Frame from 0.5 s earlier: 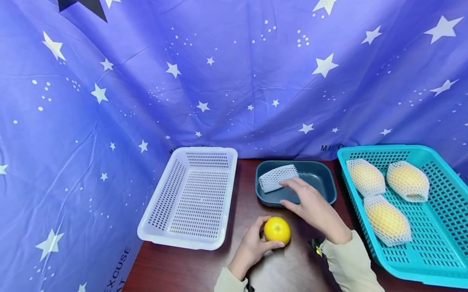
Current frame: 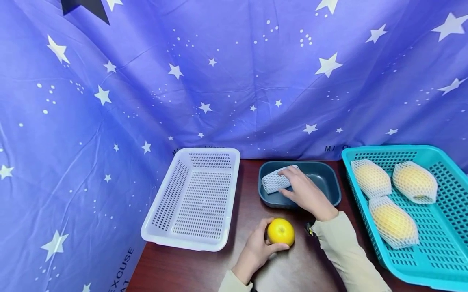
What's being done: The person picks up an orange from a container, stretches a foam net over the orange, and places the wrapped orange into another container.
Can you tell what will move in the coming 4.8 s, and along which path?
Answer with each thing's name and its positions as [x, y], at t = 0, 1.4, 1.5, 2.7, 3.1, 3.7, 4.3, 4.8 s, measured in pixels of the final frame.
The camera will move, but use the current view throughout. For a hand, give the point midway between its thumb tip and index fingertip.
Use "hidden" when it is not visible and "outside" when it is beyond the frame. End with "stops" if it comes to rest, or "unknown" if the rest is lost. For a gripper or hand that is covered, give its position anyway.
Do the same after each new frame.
white foam net sleeve: [279, 179] [282, 181] [282, 181] [283, 185] [286, 187] [290, 184] [297, 191] [301, 195]
right hand: [285, 183] [281, 185] [281, 187] [288, 191] [294, 186] [303, 180] [313, 187] [318, 192]

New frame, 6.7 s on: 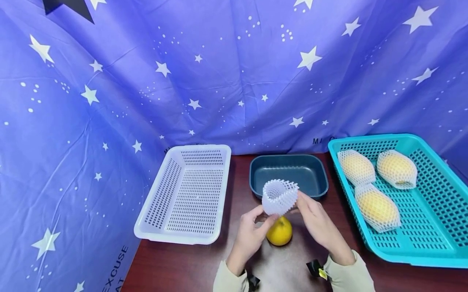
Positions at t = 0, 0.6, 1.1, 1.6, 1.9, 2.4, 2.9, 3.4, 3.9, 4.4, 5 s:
white foam net sleeve: [279, 198] [284, 216] [286, 223] [285, 225] [282, 221] stops
left hand: [284, 213] [284, 221] [277, 212] [276, 214] [274, 213] [274, 215] [273, 219] [272, 221] [271, 224] [270, 227] [274, 225]
right hand: [296, 195] [292, 201] [289, 201] [287, 204] [287, 207] [292, 210] [294, 209] [295, 213] [298, 217] [299, 221] [299, 221]

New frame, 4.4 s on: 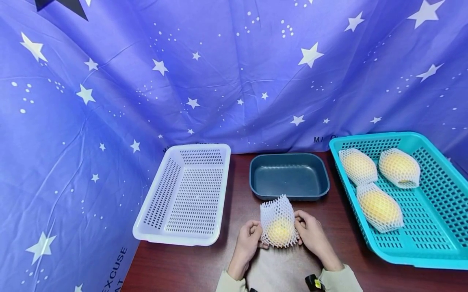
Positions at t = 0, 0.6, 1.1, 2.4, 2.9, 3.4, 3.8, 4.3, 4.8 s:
orange: [279, 232] [280, 232] [279, 230] [279, 232] [279, 231] [280, 230] [281, 225] [289, 223] [294, 221]
white foam net sleeve: [279, 222] [280, 222] [279, 220] [279, 228] [279, 229] [280, 229] [282, 226] [289, 223] [294, 221]
left hand: [270, 228] [274, 226] [286, 228] [282, 229] [282, 233] [282, 230] [282, 226] [284, 221] [290, 222]
right hand: [300, 221] [299, 221] [298, 212] [289, 227] [290, 231] [291, 226] [291, 219] [297, 217] [304, 215]

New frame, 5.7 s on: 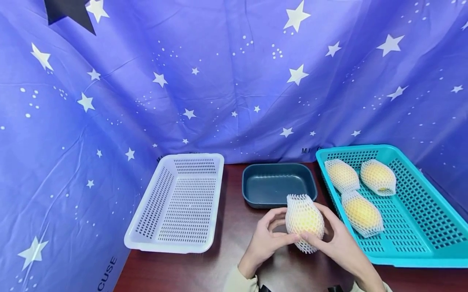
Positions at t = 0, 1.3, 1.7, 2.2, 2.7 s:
orange: [305, 222] [340, 218] [364, 212] [394, 210] [414, 206]
white foam net sleeve: [305, 222] [339, 218] [364, 212] [392, 209] [413, 206]
left hand: [301, 223] [331, 225] [341, 224] [351, 227] [355, 227]
right hand: [312, 216] [348, 212] [372, 208] [402, 202] [423, 198]

